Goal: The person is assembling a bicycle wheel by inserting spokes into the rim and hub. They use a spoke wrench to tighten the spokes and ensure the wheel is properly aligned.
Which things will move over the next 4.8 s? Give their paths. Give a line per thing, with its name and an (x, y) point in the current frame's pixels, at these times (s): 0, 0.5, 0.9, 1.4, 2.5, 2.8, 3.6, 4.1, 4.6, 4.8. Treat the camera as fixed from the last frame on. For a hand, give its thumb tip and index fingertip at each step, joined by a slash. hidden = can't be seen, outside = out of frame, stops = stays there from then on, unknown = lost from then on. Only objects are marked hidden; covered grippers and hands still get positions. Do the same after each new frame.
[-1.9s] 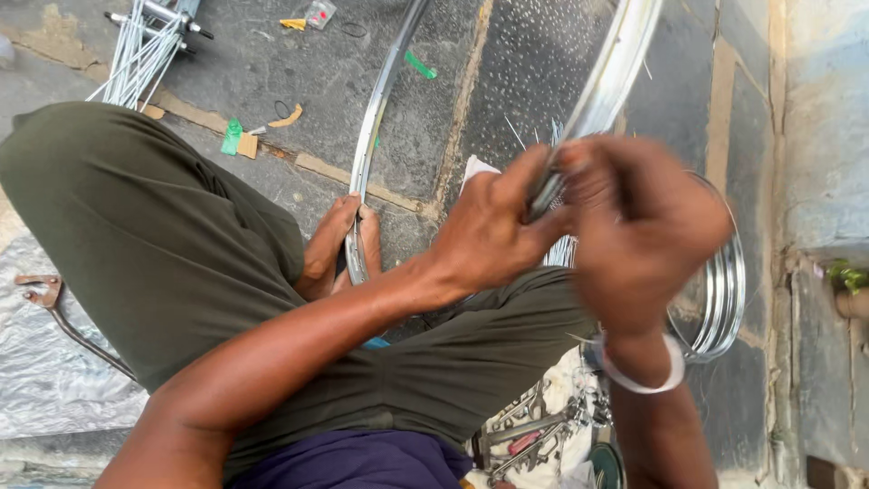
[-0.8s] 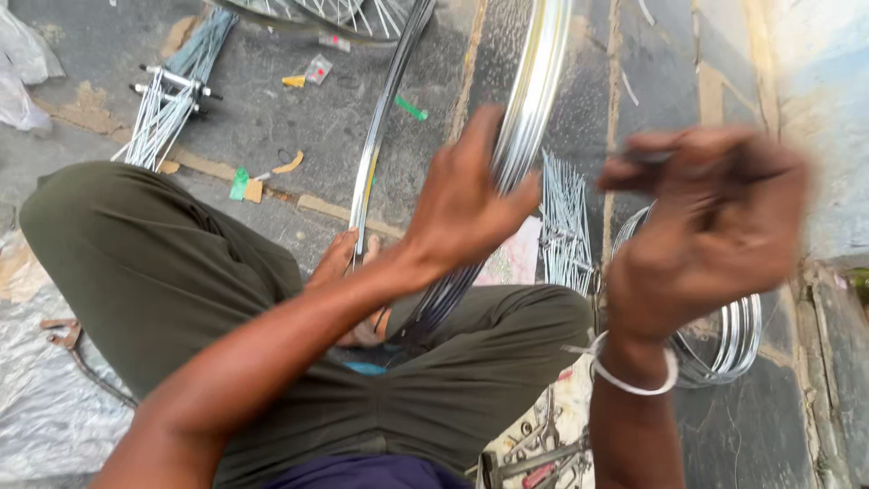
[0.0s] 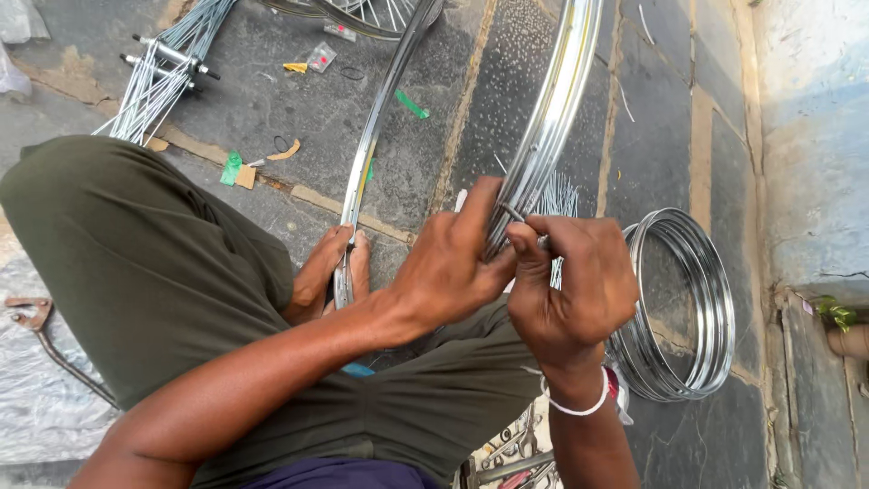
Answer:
chrome bicycle wheel rim: (542, 143) (531, 143) (558, 138) (551, 147) (561, 141) (553, 148) (542, 161) (566, 138) (558, 132) (558, 132)
thin metal rod tool: (524, 223) (509, 214) (645, 199) (550, 228) (527, 211) (537, 225) (764, 358) (576, 233) (555, 235) (548, 236)
left hand: (525, 242)/(498, 191) (508, 236)/(492, 199) (555, 219)/(534, 154) (520, 268)/(507, 202) (525, 261)/(514, 185) (532, 259)/(526, 179) (525, 245)/(515, 190) (525, 258)/(516, 192) (521, 262)/(513, 195) (519, 263)/(511, 191)
right hand: (520, 232)/(543, 232) (509, 243)/(523, 228) (671, 208)/(714, 181) (586, 236)/(606, 225) (541, 214)/(551, 212) (559, 211)/(568, 206) (642, 237)/(653, 215) (618, 243)/(630, 228) (591, 255)/(598, 241) (585, 246)/(589, 237)

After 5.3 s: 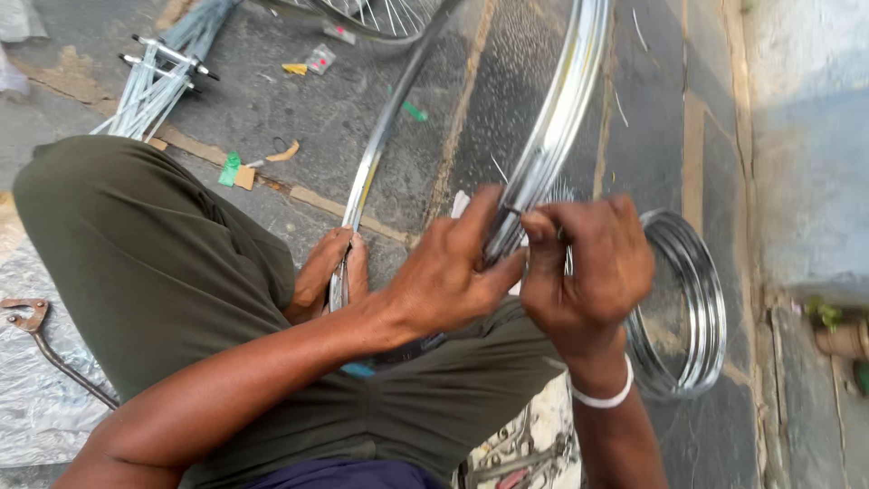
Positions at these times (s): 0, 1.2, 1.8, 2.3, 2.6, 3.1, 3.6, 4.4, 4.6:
chrome bicycle wheel rim: (553, 136) (562, 131) (564, 131) (566, 138) (566, 139) (560, 137) (549, 166) (561, 128) (562, 128)
thin metal rod tool: (519, 213) (570, 219) (557, 203) (525, 220) (555, 194) (538, 186) (569, 214) (581, 211) (556, 218)
left hand: (517, 257)/(504, 200) (514, 265)/(498, 207) (521, 262)/(515, 208) (523, 262)/(520, 193) (525, 258)/(517, 197) (521, 255)/(514, 202) (519, 257)/(521, 191) (523, 242)/(515, 192) (523, 249)/(515, 186)
right hand: (552, 193)/(563, 204) (612, 213)/(601, 221) (580, 215)/(580, 222) (562, 205)/(561, 205) (559, 200)/(562, 209) (540, 194)/(544, 199) (530, 206)/(546, 210) (611, 215)/(632, 204) (582, 233)/(601, 221)

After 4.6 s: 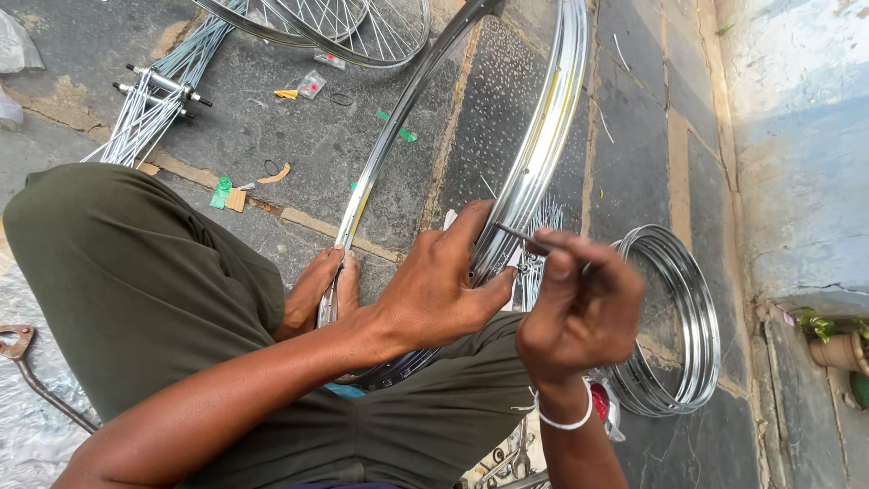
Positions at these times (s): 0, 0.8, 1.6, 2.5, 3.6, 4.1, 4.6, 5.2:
chrome bicycle wheel rim: (540, 153) (529, 144) (541, 173) (533, 165) (513, 181) (509, 183) (528, 159) (536, 142)
thin metal rod tool: (535, 243) (494, 218) (523, 262) (498, 235) (723, 237) (586, 230) (528, 260) (517, 242)
left hand: (505, 273)/(497, 209) (504, 261)/(498, 206) (499, 302)/(489, 225) (505, 288)/(497, 208) (494, 270)/(485, 213) (528, 240)/(493, 173) (502, 270)/(476, 237) (505, 274)/(480, 219)
right hand: (560, 258)/(579, 246) (500, 231)/(517, 227) (569, 249)/(574, 249) (522, 241)/(529, 237) (724, 235)/(701, 208) (627, 249)/(627, 234) (569, 266)/(570, 256) (543, 246)/(545, 245)

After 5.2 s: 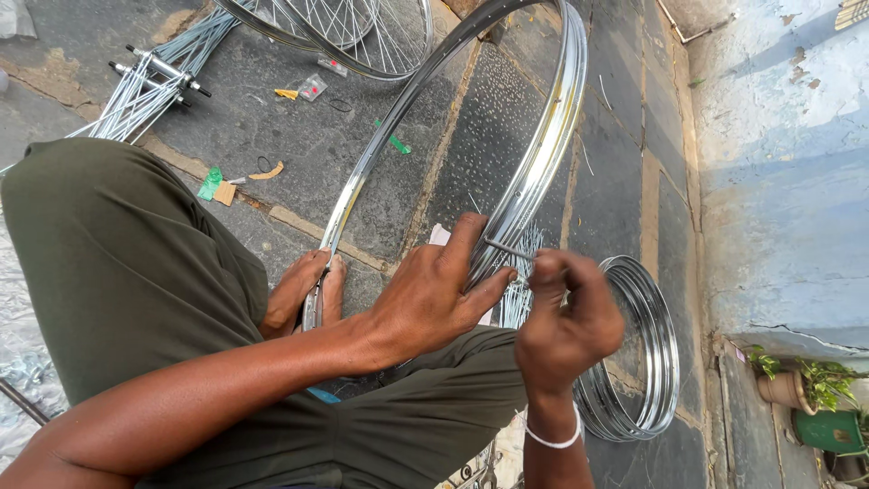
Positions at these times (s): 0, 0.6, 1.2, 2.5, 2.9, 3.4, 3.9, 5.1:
chrome bicycle wheel rim: (543, 160) (555, 165) (544, 170) (551, 183) (567, 184) (537, 202) (543, 186) (544, 171)
thin metal rod tool: (520, 254) (529, 243) (569, 268) (527, 257) (540, 246) (518, 275) (576, 279) (515, 254)
left hand: (506, 284)/(484, 230) (517, 277)/(497, 238) (503, 289)/(494, 220) (509, 292)/(508, 230) (509, 294)/(506, 231) (508, 297)/(505, 232) (507, 288)/(496, 213) (501, 288)/(498, 221)
right hand: (545, 259)/(547, 258) (542, 234)/(543, 236) (620, 281)/(609, 282) (553, 239)/(554, 241) (552, 241)/(551, 247) (504, 280)/(517, 273) (623, 306)/(618, 290) (536, 248)/(538, 246)

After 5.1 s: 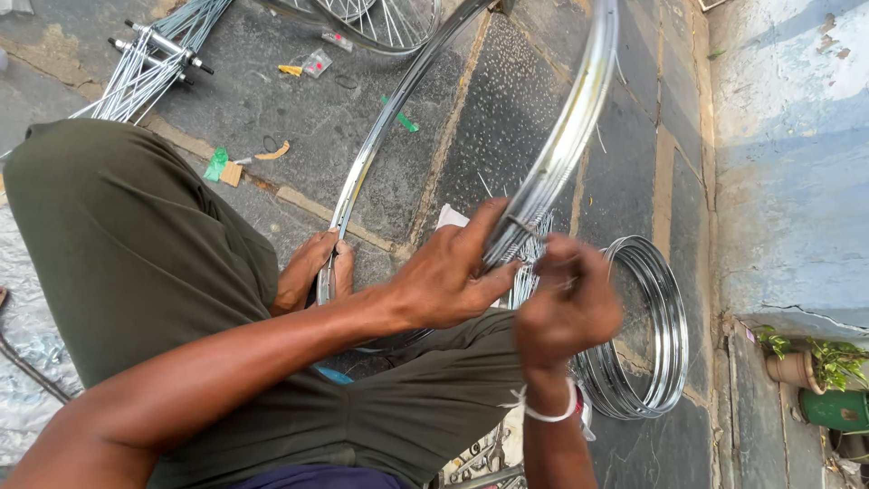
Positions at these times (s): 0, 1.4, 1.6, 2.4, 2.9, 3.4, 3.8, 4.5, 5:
chrome bicycle wheel rim: (566, 147) (579, 155) (566, 148) (559, 150) (585, 148) (550, 179) (571, 152) (564, 159) (557, 153)
thin metal rod tool: (534, 234) (559, 245) (552, 236) (518, 226) (558, 201) (632, 273) (563, 242) (532, 252) (522, 229)
right hand: (557, 228)/(558, 225) (566, 250)/(573, 247) (566, 246)/(565, 247) (538, 234)/(544, 234) (545, 224)/(549, 223) (690, 300)/(679, 281) (612, 263)/(599, 254) (573, 255)/(565, 255) (550, 238)/(549, 236)

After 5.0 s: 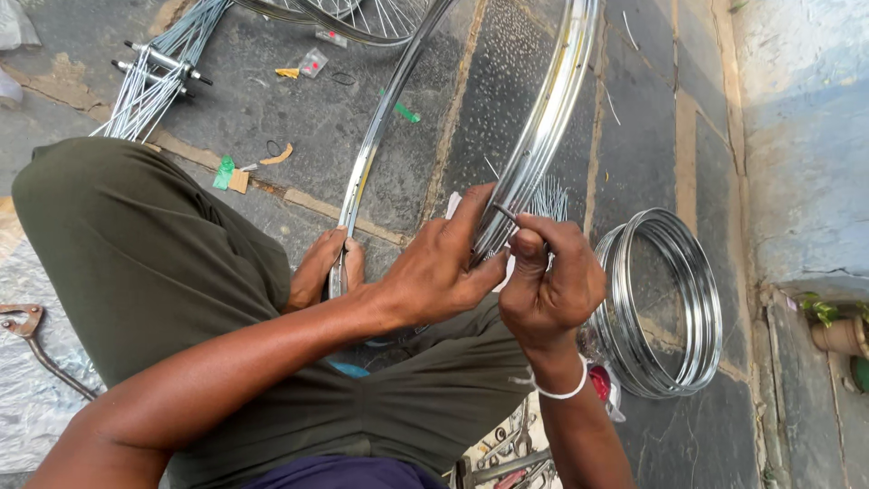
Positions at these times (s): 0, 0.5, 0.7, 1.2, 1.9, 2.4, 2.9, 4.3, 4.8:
chrome bicycle wheel rim: (542, 136) (544, 140) (555, 155) (568, 145) (553, 136) (552, 131) (557, 133) (531, 144) (542, 146)
thin metal rod tool: (511, 215) (535, 210) (528, 228) (541, 235) (542, 229) (541, 218) (543, 222) (666, 273) (550, 241)
left hand: (505, 264)/(497, 189) (503, 260)/(498, 188) (509, 264)/(506, 190) (534, 244)/(512, 170) (510, 257)/(499, 207) (512, 257)/(507, 206) (516, 257)/(508, 208) (505, 246)/(490, 197) (513, 249)/(485, 198)
right hand: (538, 221)/(539, 219) (549, 225)/(543, 222) (554, 218)/(552, 217) (591, 250)/(589, 245) (575, 239)/(580, 245) (550, 210)/(557, 230) (573, 220)/(571, 253) (654, 269)/(662, 257) (581, 254)/(584, 247)

